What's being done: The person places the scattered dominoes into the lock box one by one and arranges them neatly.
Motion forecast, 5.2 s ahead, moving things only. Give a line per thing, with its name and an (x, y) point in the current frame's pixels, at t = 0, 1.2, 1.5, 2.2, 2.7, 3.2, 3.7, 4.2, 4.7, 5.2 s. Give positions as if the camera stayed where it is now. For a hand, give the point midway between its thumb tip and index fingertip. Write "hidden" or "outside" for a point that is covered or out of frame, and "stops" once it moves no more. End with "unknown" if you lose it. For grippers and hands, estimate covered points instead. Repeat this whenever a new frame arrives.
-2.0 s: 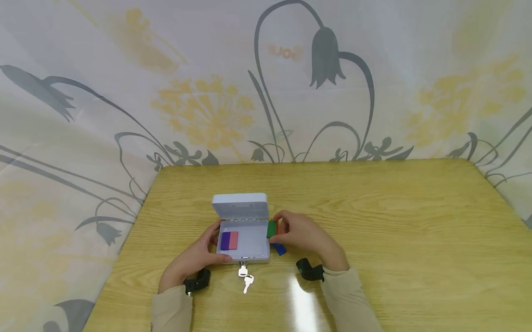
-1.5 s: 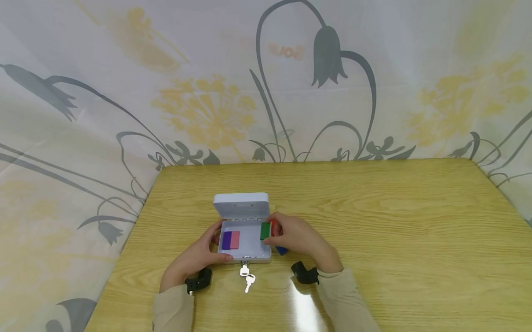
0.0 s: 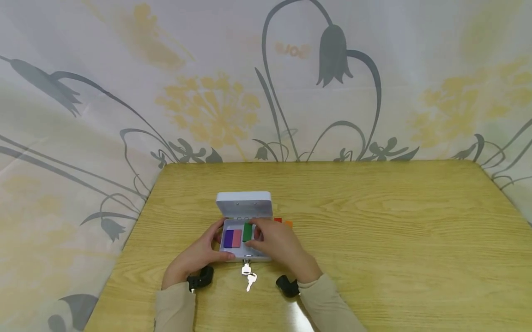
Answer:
right hand: (250, 235) (248, 236) (249, 238) (251, 242) (250, 240) (249, 240) (248, 239) (254, 231) (266, 222) (272, 221)

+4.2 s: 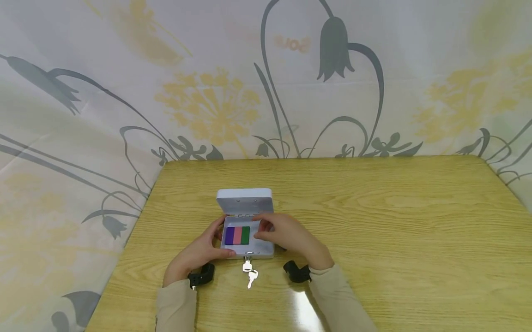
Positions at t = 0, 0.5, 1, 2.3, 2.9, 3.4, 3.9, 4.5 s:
right hand: (255, 228) (267, 219) (273, 218) (289, 216) (291, 221) stops

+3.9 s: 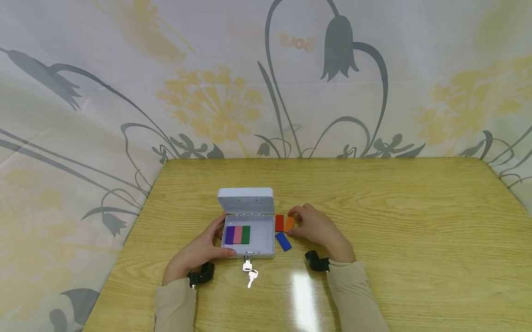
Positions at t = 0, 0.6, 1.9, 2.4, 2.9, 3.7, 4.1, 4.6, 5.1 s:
orange domino: (289, 224) (289, 222) (288, 219) (289, 216) (285, 219) (277, 221) (270, 223) (264, 227) (262, 228)
right hand: (289, 224) (290, 222) (288, 220) (289, 219) (287, 220) (277, 223) (272, 226) (265, 228) (264, 230)

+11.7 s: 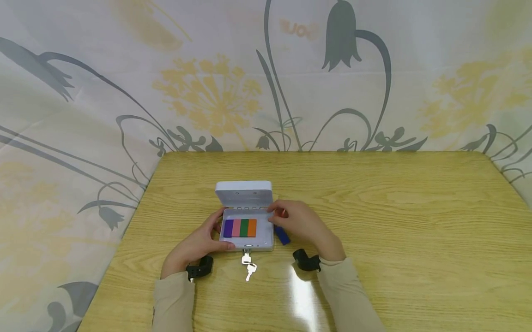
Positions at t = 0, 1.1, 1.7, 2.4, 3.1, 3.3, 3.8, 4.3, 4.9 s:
blue domino: (283, 236) (283, 236) (281, 234) (281, 235) (281, 234) (281, 232) (281, 230) (280, 227) (277, 220)
right hand: (271, 216) (281, 229) (282, 235) (283, 237) (283, 236) (283, 234) (282, 231) (281, 229) (278, 222)

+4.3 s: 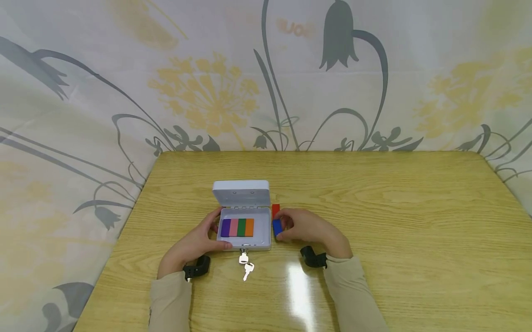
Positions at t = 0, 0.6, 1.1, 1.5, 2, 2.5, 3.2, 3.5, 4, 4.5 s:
blue domino: (278, 227) (275, 220) (272, 217) (268, 218) (265, 219) (263, 221) (262, 222) (261, 223) stops
right hand: (278, 229) (275, 221) (273, 219) (268, 219) (266, 220) (264, 222) (262, 223) stops

